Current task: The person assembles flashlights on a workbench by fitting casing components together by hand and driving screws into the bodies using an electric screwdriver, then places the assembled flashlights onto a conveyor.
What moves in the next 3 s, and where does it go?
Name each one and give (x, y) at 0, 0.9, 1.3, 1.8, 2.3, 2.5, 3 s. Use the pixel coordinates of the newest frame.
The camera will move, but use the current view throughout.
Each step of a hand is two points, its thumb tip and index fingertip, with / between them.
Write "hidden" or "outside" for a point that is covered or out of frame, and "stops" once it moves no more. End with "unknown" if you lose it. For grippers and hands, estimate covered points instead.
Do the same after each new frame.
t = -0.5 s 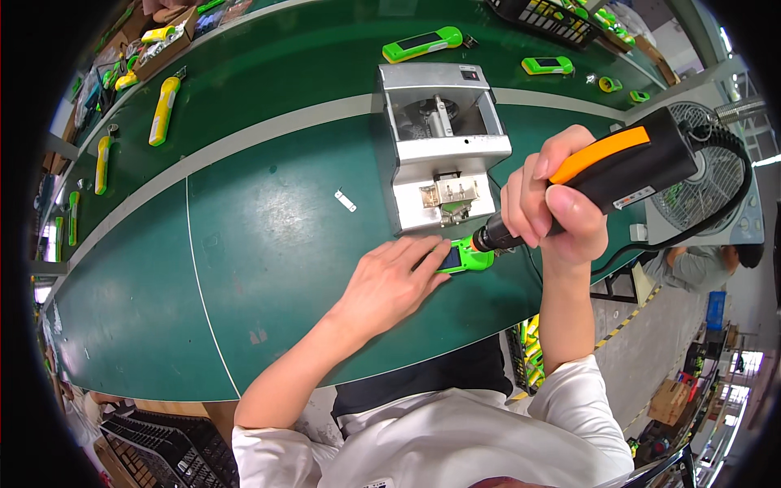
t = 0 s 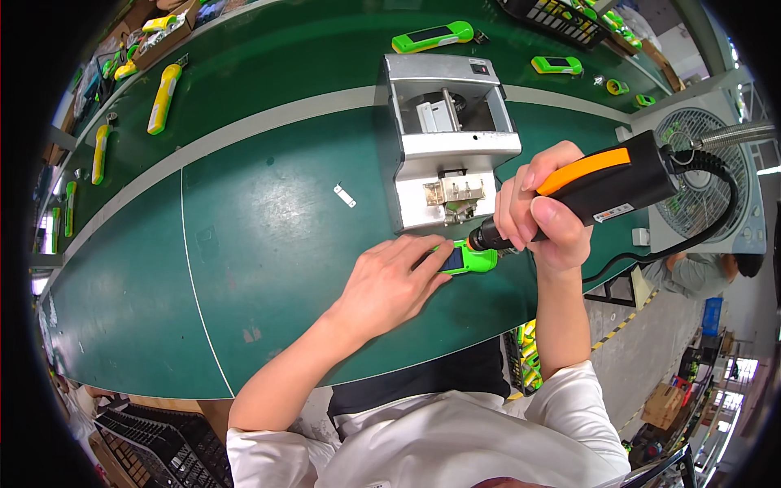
black and orange electric screwdriver: (578, 193) (602, 237) (602, 214) (590, 155) (589, 227) (578, 235) (573, 274)
right hand: (539, 206)/(536, 177) (563, 241)/(565, 212) (585, 214)/(589, 176) (562, 156)/(539, 129) (562, 240)/(559, 203) (544, 251)/(545, 215) (514, 284)/(525, 260)

